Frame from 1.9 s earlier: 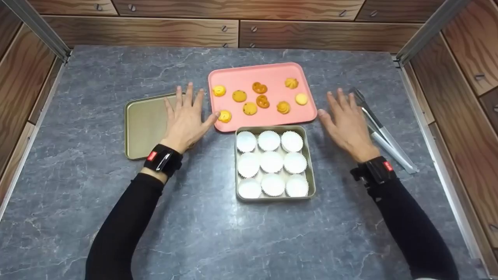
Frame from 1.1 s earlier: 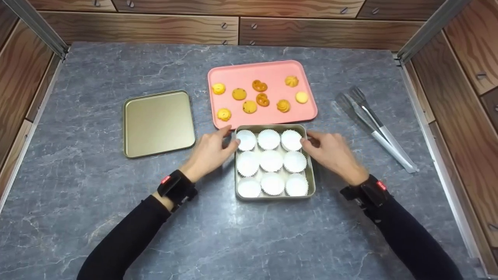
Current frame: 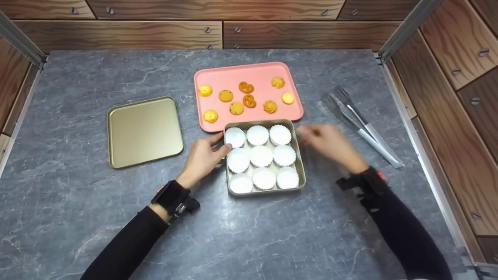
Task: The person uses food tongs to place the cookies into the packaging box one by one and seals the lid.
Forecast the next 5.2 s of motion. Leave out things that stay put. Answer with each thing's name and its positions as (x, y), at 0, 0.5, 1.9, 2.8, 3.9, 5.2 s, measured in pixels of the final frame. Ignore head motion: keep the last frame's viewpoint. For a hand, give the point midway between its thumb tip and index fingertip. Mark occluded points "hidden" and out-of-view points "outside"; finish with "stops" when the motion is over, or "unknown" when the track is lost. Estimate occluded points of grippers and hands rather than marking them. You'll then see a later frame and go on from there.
metal food tongs: (362, 128) (361, 124) (323, 115) (310, 118) (312, 119) (287, 137)
golden spiral cookie: (270, 107) (270, 107) (270, 107) (270, 107) (274, 104) (241, 127)
right hand: (305, 132) (359, 119) (331, 123) (310, 124) (316, 124) (292, 142)

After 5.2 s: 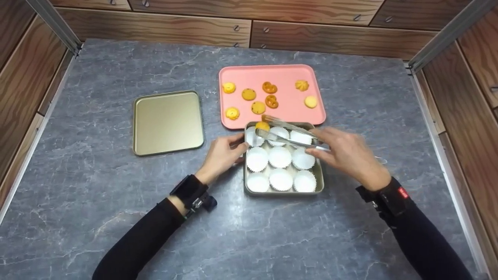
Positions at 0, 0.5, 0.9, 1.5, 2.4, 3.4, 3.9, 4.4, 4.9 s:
metal food tongs: (310, 141) (304, 142) (303, 142) (327, 128) (334, 106) (332, 103) (333, 104) (338, 98) (337, 102)
golden spiral cookie: (263, 127) (255, 134) stops
right hand: (313, 146) (303, 147) (301, 147) (330, 135) (337, 115) (334, 110) stops

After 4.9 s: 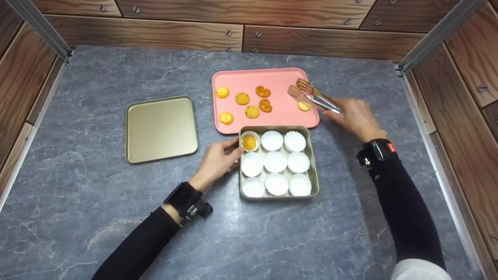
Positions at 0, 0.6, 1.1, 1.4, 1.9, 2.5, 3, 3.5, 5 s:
metal food tongs: (330, 105) (332, 112) (335, 120) (331, 129) (327, 144) (325, 152) (322, 152) (319, 151) (342, 124)
golden ridged rosette cookie: (301, 86) (302, 89) (293, 103) (289, 108) (280, 126) (275, 137) (274, 137) (272, 138) (271, 143)
right hand: (331, 113) (335, 118) (338, 127) (337, 135) (330, 151) (325, 158) (321, 157) (320, 156) (346, 130)

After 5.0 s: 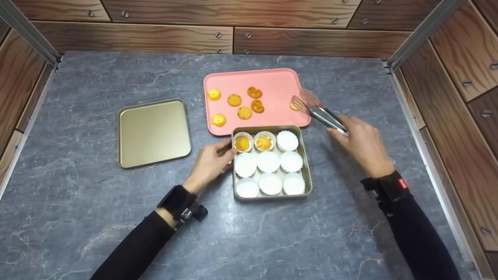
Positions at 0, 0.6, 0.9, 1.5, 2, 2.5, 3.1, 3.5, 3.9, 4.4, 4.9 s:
metal food tongs: (333, 122) (330, 124) (326, 125) (322, 126) (320, 125) (321, 126) (330, 130) (335, 139) (341, 148) (342, 154) (335, 154)
plain pale yellow round cookie: (296, 105) (296, 105) (294, 104) (289, 105) (289, 105) (291, 105) (296, 108) (297, 116) (294, 128) (291, 137) (287, 140)
right hand: (337, 128) (332, 130) (329, 132) (325, 132) (325, 134) (325, 133) (335, 136) (342, 146) (344, 155) (339, 156) (334, 158)

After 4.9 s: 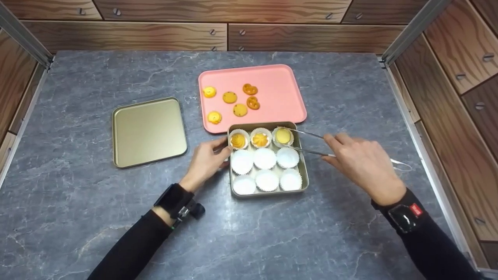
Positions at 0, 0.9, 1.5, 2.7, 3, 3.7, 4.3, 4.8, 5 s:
metal food tongs: (331, 149) (326, 142) (305, 117) (297, 109) (295, 108) (298, 112) (306, 115) (308, 129) (306, 133)
brown pretzel-shaped cookie: (253, 103) (253, 103) (253, 103) (257, 98) (255, 97) (263, 97) (270, 97) (268, 112) (264, 118)
right hand: (330, 153) (326, 147) (307, 123) (299, 119) (297, 118) (299, 117) (310, 120) (313, 135) (311, 140)

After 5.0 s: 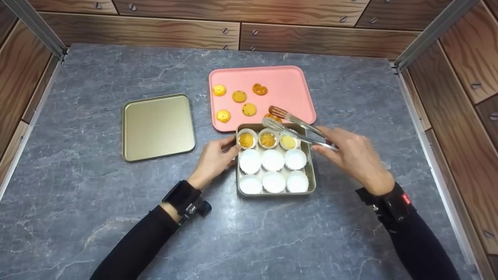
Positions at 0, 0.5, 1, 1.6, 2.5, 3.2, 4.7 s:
metal food tongs: (315, 136) (312, 150) (307, 160) (301, 164) (297, 163) (311, 126) (295, 101)
brown pretzel-shaped cookie: (273, 119) (266, 134) (261, 149) (252, 159) (249, 165) stops
right hand: (320, 143) (315, 154) (310, 165) (301, 169) (298, 168) (318, 136) (302, 113)

